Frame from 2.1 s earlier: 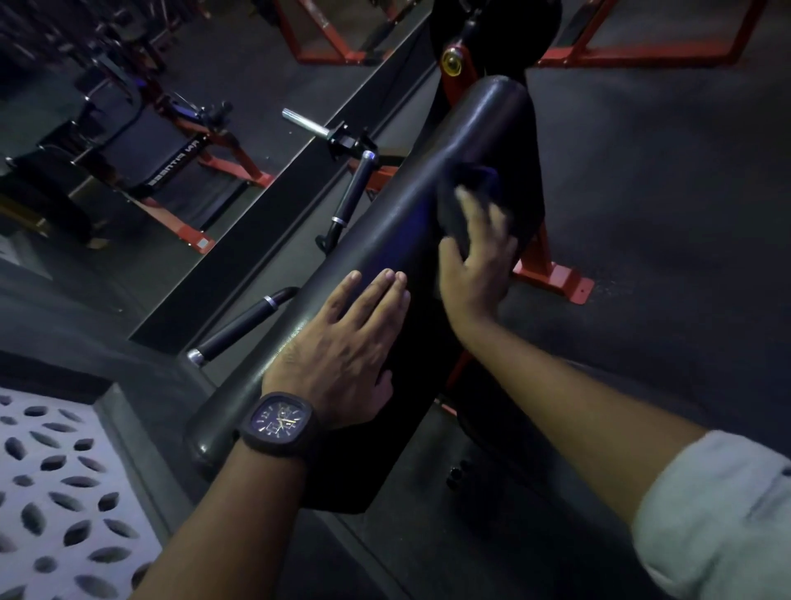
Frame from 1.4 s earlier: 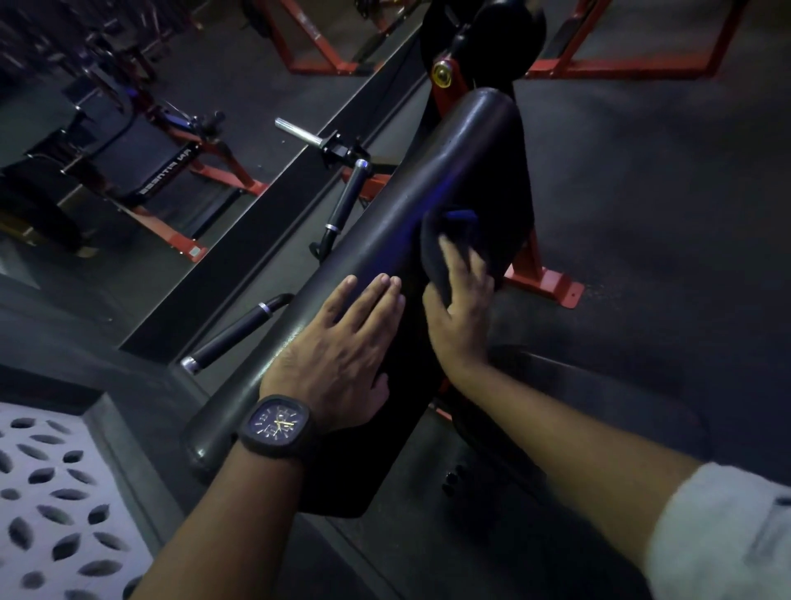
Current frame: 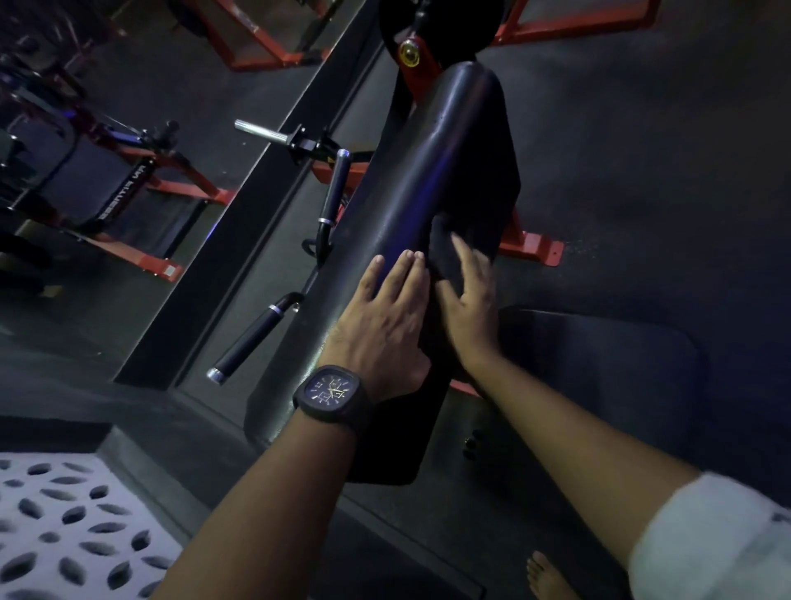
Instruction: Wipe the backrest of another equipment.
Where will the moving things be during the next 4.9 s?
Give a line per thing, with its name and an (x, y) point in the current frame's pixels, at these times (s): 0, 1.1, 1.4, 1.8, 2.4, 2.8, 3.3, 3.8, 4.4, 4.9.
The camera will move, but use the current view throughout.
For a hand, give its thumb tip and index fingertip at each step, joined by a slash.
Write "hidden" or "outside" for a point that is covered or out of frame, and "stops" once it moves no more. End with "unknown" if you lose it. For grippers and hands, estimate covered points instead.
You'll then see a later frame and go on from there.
dark gray and blue cloth: (445, 252) (477, 156) (479, 148) (465, 172) (486, 169) (479, 200) (496, 241) (488, 255) (485, 288) (466, 299)
left hand: (413, 351)/(411, 272) (424, 307)/(422, 236) (424, 306)/(422, 236) (423, 307)/(422, 238) (421, 308)/(422, 238) (421, 306)/(422, 236) (424, 307)/(425, 233) (427, 303)/(427, 232) stops
right hand: (441, 277)/(450, 236) (459, 195)/(459, 153) (469, 177)/(468, 136) (455, 213)/(447, 166) (469, 205)/(477, 164) (466, 226)/(479, 188) (482, 245)/(502, 226) (481, 254)/(497, 229) (478, 284)/(493, 263) (455, 310)/(469, 272)

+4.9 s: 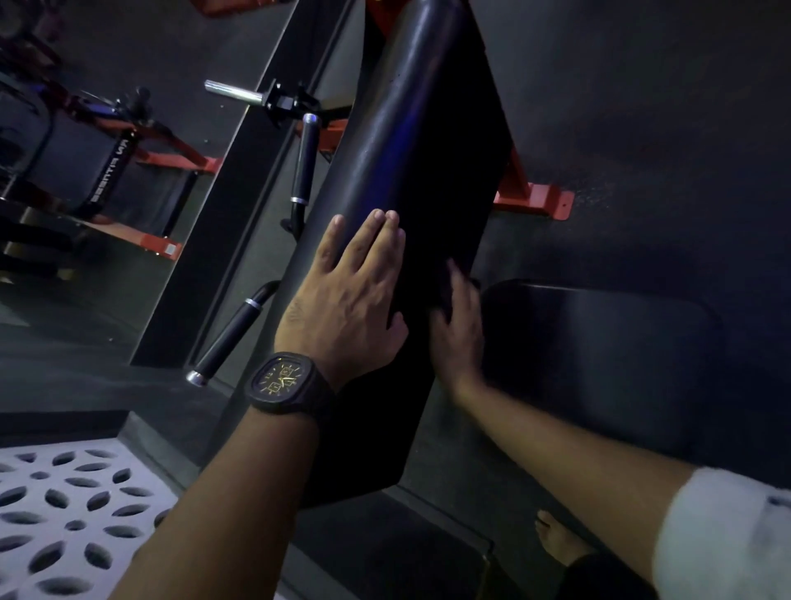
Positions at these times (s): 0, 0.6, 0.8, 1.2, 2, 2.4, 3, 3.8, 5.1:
dark gray and blue cloth: (444, 292) (435, 246) (416, 293) (430, 215) (442, 149) (434, 154) (452, 114) (452, 104) (468, 161)
left hand: (393, 309)/(386, 226) (378, 296)/(385, 225) (373, 283)/(381, 223) (376, 283)/(378, 223) (383, 299)/(380, 225) (392, 276)/(384, 211) (405, 264)/(393, 191) (406, 265)/(395, 188) (403, 263)/(397, 183)
right hand: (431, 306)/(447, 260) (414, 298)/(427, 245) (411, 318)/(417, 261) (414, 258)/(427, 207) (430, 184)/(444, 137) (418, 198)/(426, 145) (436, 163)/(445, 109) (460, 134)/(460, 80) (454, 188)/(471, 153)

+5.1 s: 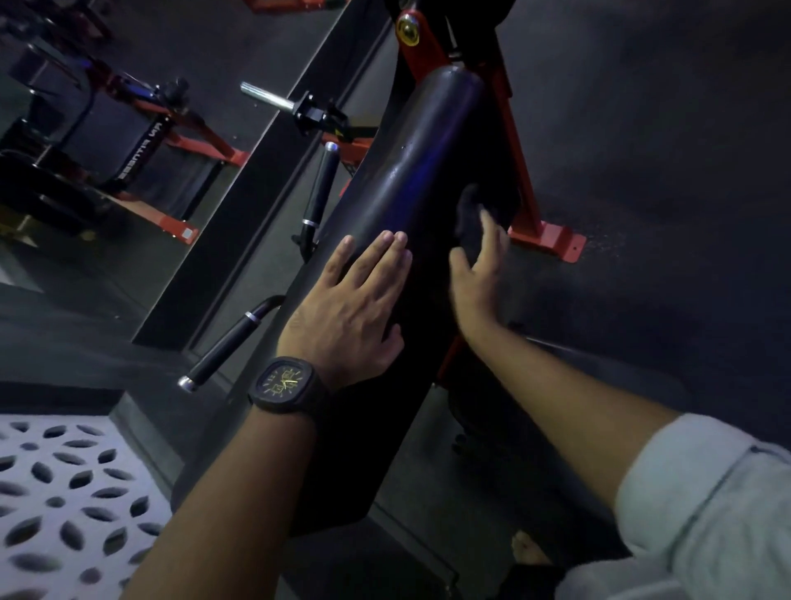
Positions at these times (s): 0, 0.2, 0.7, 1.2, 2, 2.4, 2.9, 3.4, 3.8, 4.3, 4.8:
dark gray and blue cloth: (470, 226) (441, 264) (468, 258) (475, 262) (500, 238) (518, 207) (505, 209) (508, 202) (472, 225) (478, 228) (445, 226)
right hand: (453, 252)/(474, 217) (419, 303)/(450, 252) (448, 281)/(473, 255) (462, 273)/(488, 240) (485, 246)/(506, 222) (506, 207)/(524, 188) (498, 220)/(515, 188) (495, 217)/(512, 189) (460, 252)/(480, 214) (454, 261)/(473, 224) (443, 267)/(440, 215)

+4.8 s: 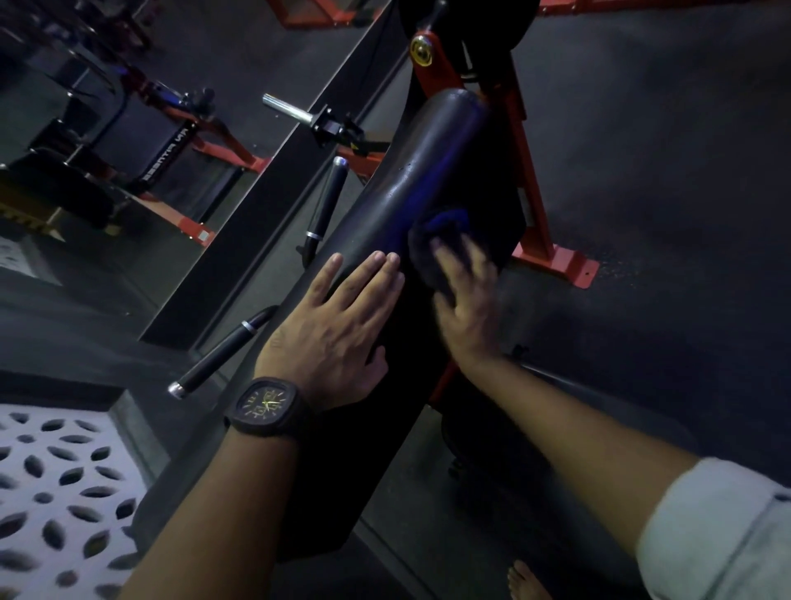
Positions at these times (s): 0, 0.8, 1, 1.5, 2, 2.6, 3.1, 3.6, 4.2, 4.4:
dark gray and blue cloth: (440, 249) (442, 216) (469, 185) (489, 140) (504, 204) (503, 166) (518, 215) (500, 260) (478, 216) (471, 201)
right hand: (436, 291)/(434, 237) (435, 263)/(421, 213) (456, 226)/(460, 172) (485, 176)/(486, 121) (489, 229)/(509, 185) (496, 199)/(513, 149) (520, 226)/(539, 193) (493, 270)/(513, 239) (457, 246)/(476, 197) (456, 227)/(467, 182)

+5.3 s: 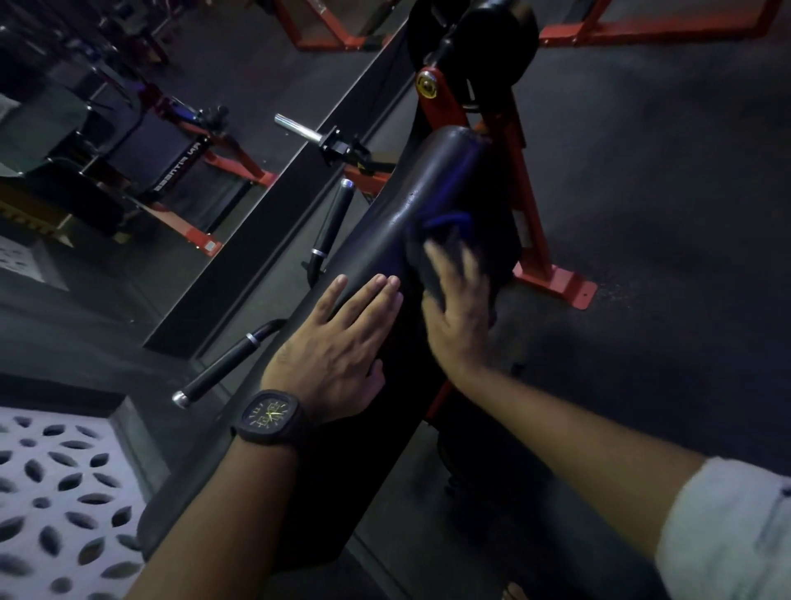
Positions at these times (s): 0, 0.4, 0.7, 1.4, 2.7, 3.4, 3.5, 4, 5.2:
dark gray and blue cloth: (445, 256) (431, 280) (426, 346) (509, 290) (491, 321) (466, 365) (474, 343) (444, 397) (416, 445)
left hand: (373, 358)/(386, 291) (375, 357)/(383, 291) (376, 361)/(389, 295) (379, 375)/(394, 302) (400, 356)/(413, 291) (400, 360)/(413, 293) (401, 360)/(413, 294) (394, 367)/(409, 304) (363, 434)/(384, 361)
right hand: (435, 294)/(430, 243) (432, 319)/(431, 267) (420, 377)/(429, 323) (508, 275)/(518, 260) (496, 304)/(495, 297) (471, 336)/(473, 325) (475, 327)/(478, 317) (456, 360)/(458, 348) (419, 416)/(430, 400)

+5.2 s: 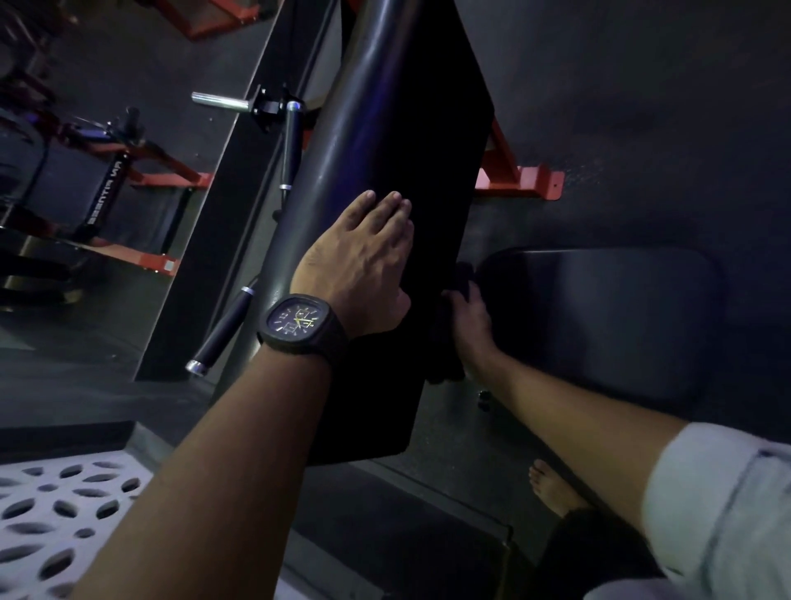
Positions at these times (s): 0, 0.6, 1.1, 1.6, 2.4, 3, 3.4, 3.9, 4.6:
dark gray and blue cloth: (449, 322) (441, 351) (436, 362) (414, 442) (366, 363) (219, 423) (214, 378) (194, 376) (200, 371)
left hand: (400, 284)/(397, 216) (393, 314)/(389, 245) (388, 335)/(384, 265) (385, 353)/(381, 288) (402, 385)/(377, 375) (197, 451)/(177, 439) (262, 441)/(192, 445) (312, 438)/(202, 463) (352, 456)/(217, 466)
right hand: (444, 290)/(449, 278) (439, 326)/(438, 315) (435, 331)/(442, 321) (413, 396)/(412, 390) (387, 365)/(376, 311) (199, 417)/(203, 325) (187, 363)/(167, 334) (226, 400)/(172, 381) (230, 371)/(189, 345)

